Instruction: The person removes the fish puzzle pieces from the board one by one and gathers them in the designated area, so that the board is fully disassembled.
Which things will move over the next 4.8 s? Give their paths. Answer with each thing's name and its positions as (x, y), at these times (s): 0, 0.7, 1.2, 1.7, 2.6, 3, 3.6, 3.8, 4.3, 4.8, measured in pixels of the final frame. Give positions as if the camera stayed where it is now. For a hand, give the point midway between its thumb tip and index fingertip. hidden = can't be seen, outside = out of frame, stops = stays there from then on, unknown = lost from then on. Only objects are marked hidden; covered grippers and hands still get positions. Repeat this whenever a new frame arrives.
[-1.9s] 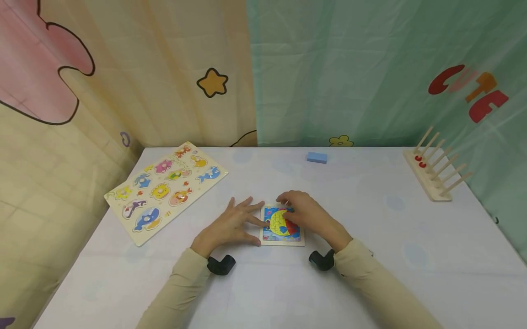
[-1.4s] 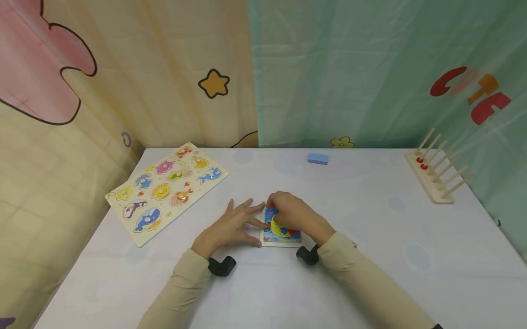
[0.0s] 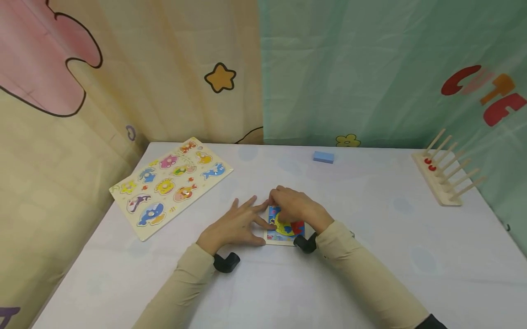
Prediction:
blue corner puzzle piece: (273, 211) (273, 211) (274, 211) (296, 210) (320, 214) stops
right hand: (274, 213) (271, 210) (271, 207) (293, 206) (319, 208) (320, 210) (316, 206) (302, 204) (280, 214) (280, 216)

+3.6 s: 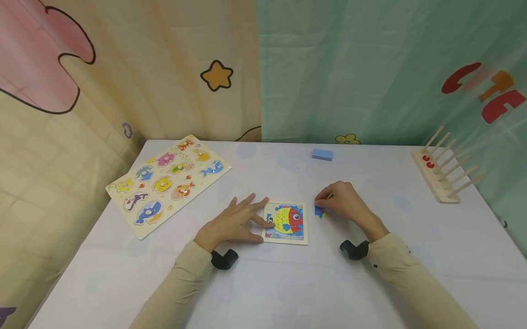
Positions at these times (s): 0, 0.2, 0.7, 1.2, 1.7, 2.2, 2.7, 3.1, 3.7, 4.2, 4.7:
blue and yellow edge puzzle piece: (284, 211) (284, 211) (282, 211) (283, 210) (283, 211) (284, 210) (312, 211) (332, 212) (335, 212) (335, 212) hidden
right hand: (315, 204) (300, 202) (279, 212) (279, 214) (278, 211) (286, 207) (315, 207) (334, 207) (337, 208) (338, 206) (312, 201)

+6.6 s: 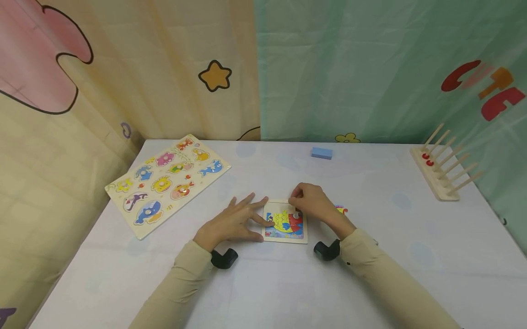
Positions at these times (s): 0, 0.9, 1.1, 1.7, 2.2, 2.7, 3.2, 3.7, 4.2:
fish eye corner puzzle piece: (296, 214) (294, 211) (298, 209) (341, 209) (355, 211) stops
right hand: (290, 202) (289, 208) (294, 206) (340, 206) (355, 208) stops

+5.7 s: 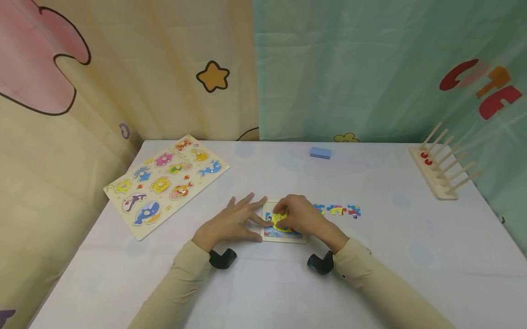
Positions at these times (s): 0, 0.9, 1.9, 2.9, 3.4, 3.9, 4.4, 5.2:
fish tail puzzle piece: (271, 218) (271, 219) (270, 221) (281, 220) (300, 219) (314, 222) (320, 224) (320, 224)
right hand: (273, 221) (273, 222) (271, 221) (283, 217) (303, 217) (317, 218) (322, 221) (322, 222)

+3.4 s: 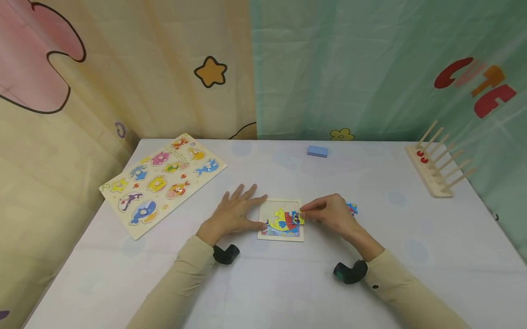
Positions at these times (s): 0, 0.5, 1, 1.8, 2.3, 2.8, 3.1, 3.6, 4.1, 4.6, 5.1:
fish tail puzzle piece: (297, 218) (312, 220) (317, 222) stops
right hand: (301, 215) (314, 216) (319, 219) (319, 220) (319, 220) (316, 215) (297, 217) (281, 219) stops

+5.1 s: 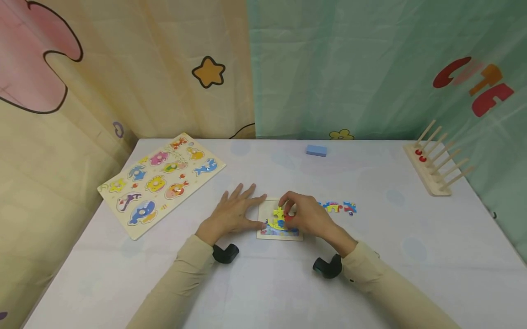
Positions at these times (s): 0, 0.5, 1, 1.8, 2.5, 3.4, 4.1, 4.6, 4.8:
yellow fish body puzzle piece: (279, 216) (279, 216) (285, 214) (324, 218) (335, 220) (335, 222) (335, 227) hidden hidden
right hand: (279, 217) (280, 216) (286, 213) (327, 215) (338, 219) (338, 220) (316, 213) (294, 219) (294, 220)

